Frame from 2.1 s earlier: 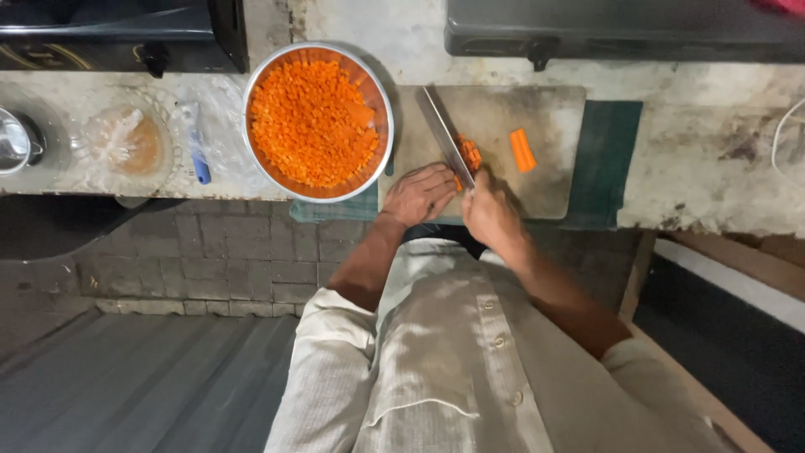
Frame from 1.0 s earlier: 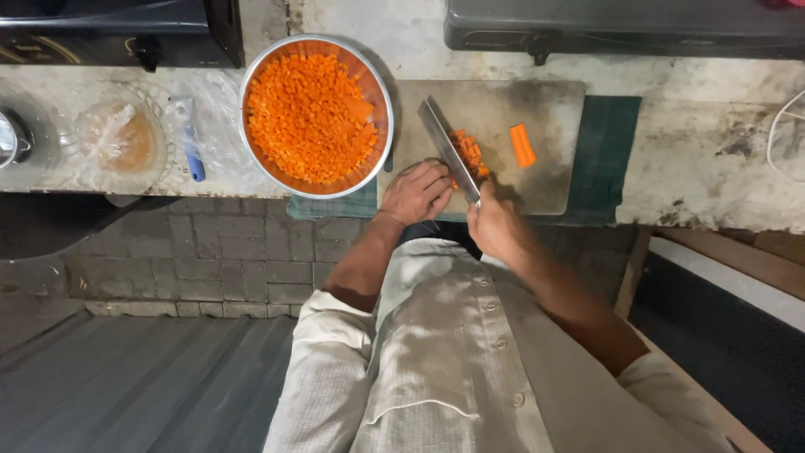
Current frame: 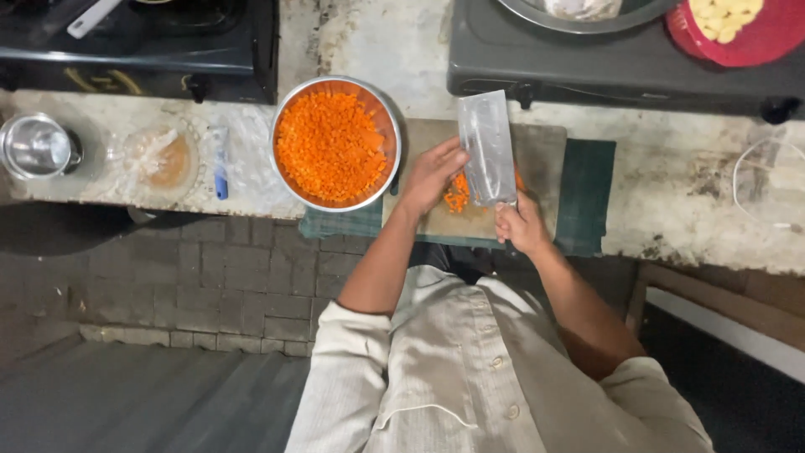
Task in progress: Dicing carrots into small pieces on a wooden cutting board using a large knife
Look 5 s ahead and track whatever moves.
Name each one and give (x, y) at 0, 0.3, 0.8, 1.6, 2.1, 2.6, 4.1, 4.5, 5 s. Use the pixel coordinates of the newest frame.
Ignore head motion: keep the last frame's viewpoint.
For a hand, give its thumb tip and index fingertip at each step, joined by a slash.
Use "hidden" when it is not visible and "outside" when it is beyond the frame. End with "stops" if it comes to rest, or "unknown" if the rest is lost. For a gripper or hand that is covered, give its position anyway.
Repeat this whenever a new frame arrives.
steel cleaver: (487, 147) (477, 138) (504, 117) (529, 234) (511, 219) (480, 201) (521, 222) (588, 213) (575, 202)
carrot slabs / bunch of carrot sticks: (518, 177) (518, 177) (518, 177) (518, 177) (518, 177) (518, 177) (518, 177) (525, 156) (505, 193)
left hand: (465, 156)/(464, 138) (472, 147)/(475, 141) (475, 172)/(476, 162) (524, 130)/(526, 129) (470, 169)/(457, 137) (489, 183)/(471, 152) (408, 117)/(398, 133) (540, 169)/(510, 172) (502, 193)/(501, 191)
right hand: (498, 204)/(500, 208) (491, 192)/(494, 195) (505, 174)/(506, 176) (546, 281)/(543, 280) (516, 263)/(511, 272) (467, 242)/(464, 257) (514, 282)/(512, 277) (575, 268)/(574, 273) (595, 251)/(609, 255)

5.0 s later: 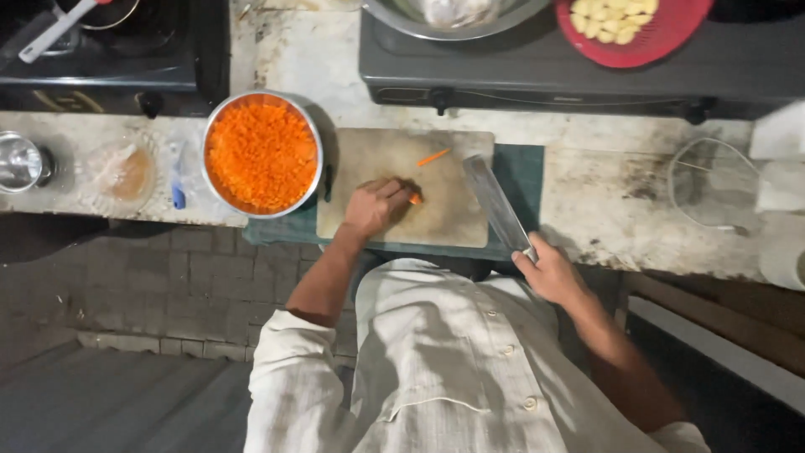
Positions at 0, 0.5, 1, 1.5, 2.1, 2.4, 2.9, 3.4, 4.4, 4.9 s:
steel cleaver: (496, 205) (414, 189) (406, 191) (398, 187) (389, 179) (376, 157) (404, 193) (387, 177) (397, 193) (425, 174)
left hand: (409, 196)/(411, 194) (394, 210)/(400, 207) (396, 205)/(401, 203) (393, 208)/(403, 204) (392, 205)/(401, 203) (392, 209)/(401, 203) (392, 208)/(402, 203) (394, 207)/(402, 204) (393, 205)/(394, 203) (391, 207)/(387, 198)
right hand: (515, 255)/(531, 259) (433, 235)/(448, 233) (426, 241)/(436, 232) (421, 230)/(433, 230) (416, 218)/(423, 221) (403, 197)/(411, 188) (427, 238)/(437, 232) (414, 217)/(423, 210) (423, 231)/(431, 226) (439, 218)/(450, 214)

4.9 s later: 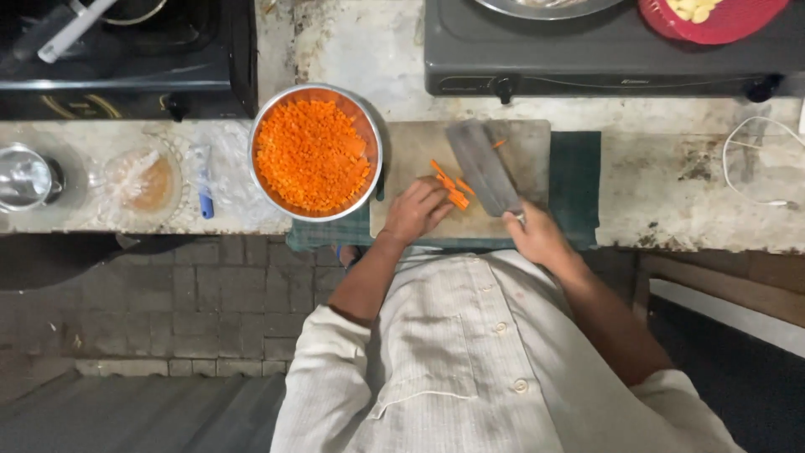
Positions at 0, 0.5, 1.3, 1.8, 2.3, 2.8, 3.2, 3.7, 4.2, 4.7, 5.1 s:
steel cleaver: (484, 167) (510, 156) (559, 184) (579, 188) (567, 184) (555, 191) (510, 202) (488, 189) (485, 193) (481, 193) (478, 193)
thin carrot stick: (498, 143) (498, 143) (498, 143) (498, 143) (498, 143) (473, 162) hidden hidden hidden hidden hidden
left hand: (453, 204)/(449, 194) (447, 195)/(452, 183) (467, 206)/(464, 197) (502, 215)/(502, 214) (462, 178)/(458, 176) (464, 171)/(462, 168) (459, 210)/(454, 184) (459, 204)/(457, 185) (448, 208)/(436, 180) (450, 212)/(441, 190) (460, 208)/(462, 203)
right hand: (504, 212)/(510, 207) (518, 214)/(521, 217) (547, 240)/(549, 242) (556, 244)/(558, 248) (549, 240)/(552, 244) (543, 248)/(547, 251) (515, 253)/(524, 258) (500, 242)/(509, 242) (498, 245)/(509, 245) stops

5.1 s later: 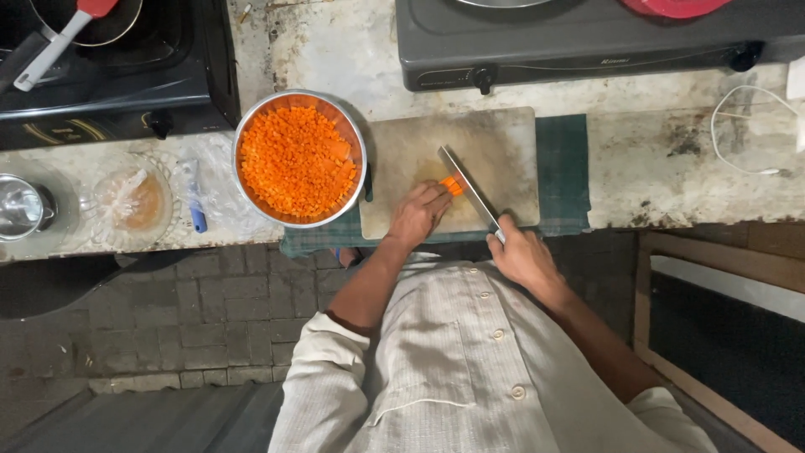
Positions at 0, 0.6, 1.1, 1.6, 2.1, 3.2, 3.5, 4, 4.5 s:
steel cleaver: (468, 186) (466, 185) (464, 181) (457, 178) (492, 152) stops
right hand: (489, 239)/(498, 235) (487, 237)/(495, 228) (493, 229)/(501, 224) (492, 224)/(498, 212) (529, 198)/(528, 183) (590, 211)/(582, 215) (590, 184)/(580, 192) (560, 296)/(542, 314) (498, 195)/(504, 185)

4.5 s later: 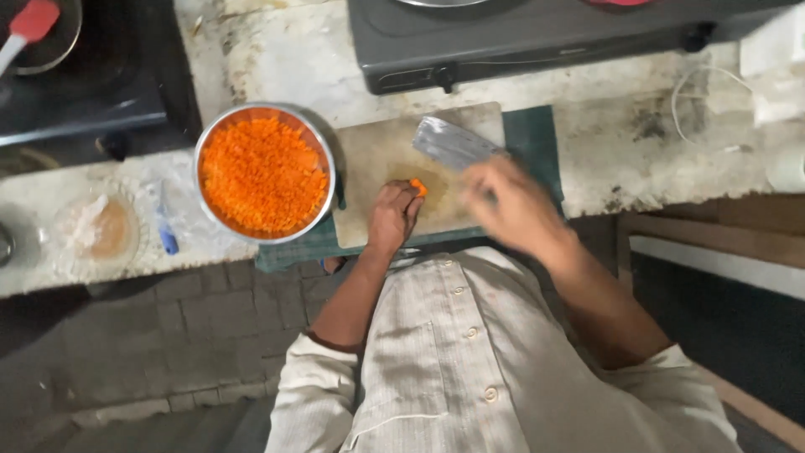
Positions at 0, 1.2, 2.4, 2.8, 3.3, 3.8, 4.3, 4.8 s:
steel cleaver: (455, 146) (423, 177) (410, 168) (399, 160) (384, 153) (401, 168) (403, 176) (396, 170)
left hand: (424, 197)/(420, 190) (421, 203)/(414, 195) (417, 198)/(417, 199) (418, 200)/(418, 199) (417, 203)/(415, 202) (408, 207)/(406, 207) stops
right hand: (464, 197)/(469, 186) (459, 222)/(453, 201) (442, 212)/(447, 200) (432, 205)/(438, 194) (415, 195)/(422, 185) (428, 210)/(435, 201) (434, 221)/(438, 207) (427, 217)/(434, 205)

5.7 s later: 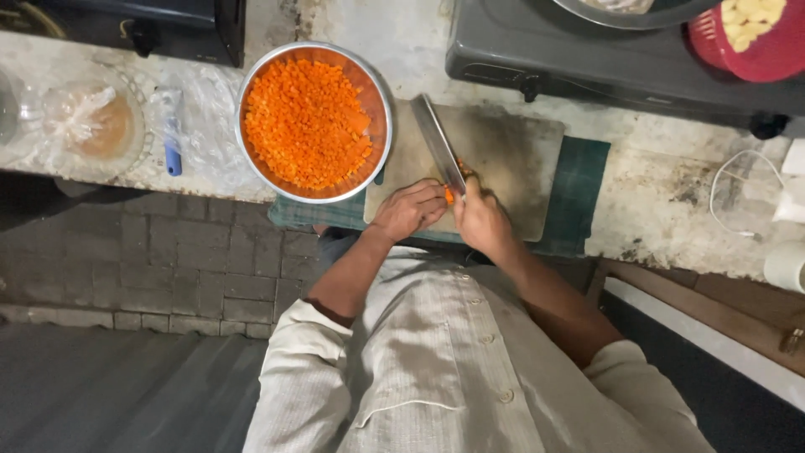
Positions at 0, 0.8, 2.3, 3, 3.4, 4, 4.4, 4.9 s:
steel cleaver: (438, 143) (438, 150) (434, 163) (428, 154) (462, 152) (449, 169) (440, 186) (524, 220)
carrot slabs / bunch of carrot sticks: (449, 194) (447, 193) (457, 179) (458, 178) (444, 185) (482, 191) (468, 177) (458, 185)
left hand: (449, 207)/(449, 203) (445, 207)/(445, 205) (436, 204)/(438, 203) (437, 206)/(439, 205) (431, 203)/(432, 198) (474, 218)/(477, 189) (493, 251)/(507, 203) (464, 223)/(468, 172)
right hand: (461, 196)/(469, 183) (462, 204)/(470, 194) (454, 212)/(463, 203) (448, 210)/(459, 199) (480, 209)/(489, 201) (488, 234)/(496, 217) (484, 243)/(496, 244) (567, 292)/(580, 294)

